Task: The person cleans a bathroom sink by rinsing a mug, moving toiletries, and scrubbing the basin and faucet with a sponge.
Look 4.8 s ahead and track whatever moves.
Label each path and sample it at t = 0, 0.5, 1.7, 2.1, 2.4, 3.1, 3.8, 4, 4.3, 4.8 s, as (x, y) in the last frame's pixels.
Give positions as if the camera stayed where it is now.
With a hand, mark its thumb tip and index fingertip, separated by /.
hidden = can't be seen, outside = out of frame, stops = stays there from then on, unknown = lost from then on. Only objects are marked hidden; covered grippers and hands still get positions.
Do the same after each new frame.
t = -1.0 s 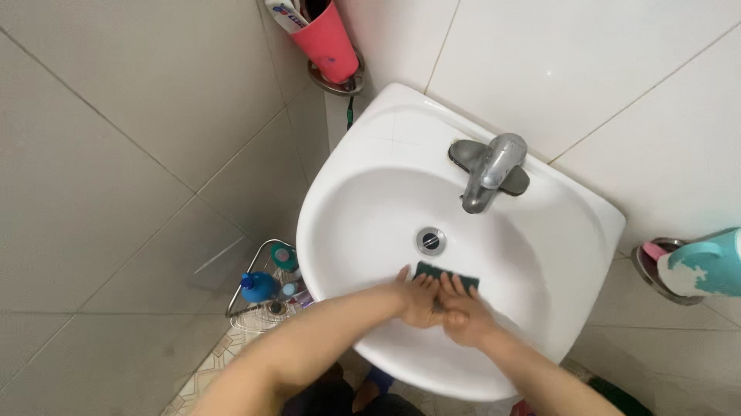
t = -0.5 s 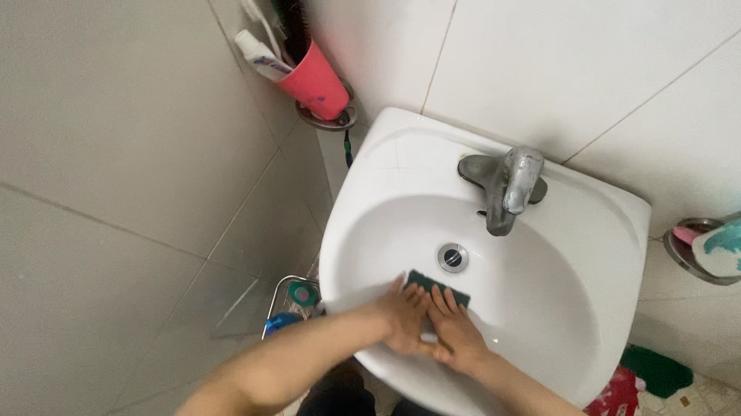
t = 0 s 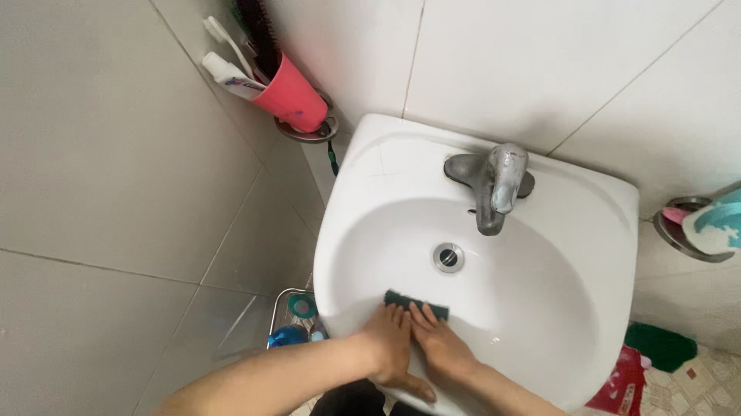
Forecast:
dark green scouring sponge: (416, 309) (414, 286) (380, 302) (383, 313) (397, 264) (418, 283) (475, 322) (497, 301) (509, 351) (579, 268)
left hand: (428, 395)/(413, 313) (434, 376)/(405, 293) (396, 371)/(373, 309) (411, 395)/(373, 333) (418, 348)/(387, 272) (442, 359)/(409, 288) (495, 401)/(466, 331) (517, 369)/(487, 309) (520, 406)/(494, 376) (605, 357)/(553, 280)
right hand: (423, 340)/(406, 309) (425, 326)/(402, 289) (382, 331)/(367, 303) (383, 350)/(375, 312) (391, 301)/(384, 267) (427, 317)/(409, 286) (474, 358)/(454, 331) (488, 337)/(483, 304) (499, 387)/(488, 362) (565, 304)/(553, 266)

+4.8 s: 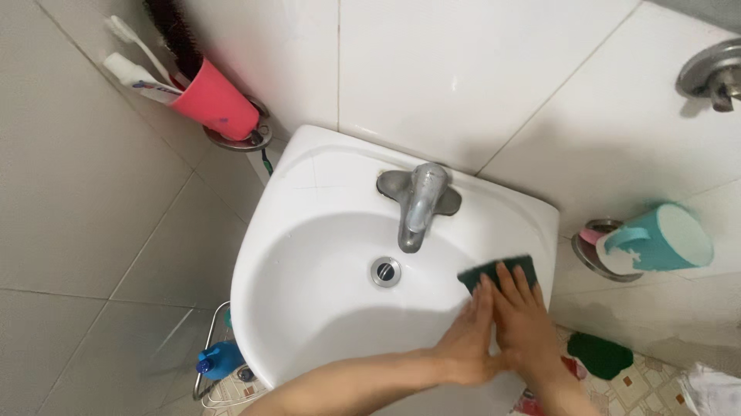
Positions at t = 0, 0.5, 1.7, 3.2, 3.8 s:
dark green scouring sponge: (498, 278) (480, 256) (506, 219) (507, 331) (424, 330)
left hand: (519, 362)/(483, 285) (512, 318)/(469, 261) (527, 285)/(490, 227) (501, 408)/(478, 339) (544, 328)/(531, 303)
right hand: (492, 308)/(484, 272) (474, 287)/(474, 252) (487, 244)/(503, 213) (491, 353)/(505, 331) (635, 274)/(662, 255)

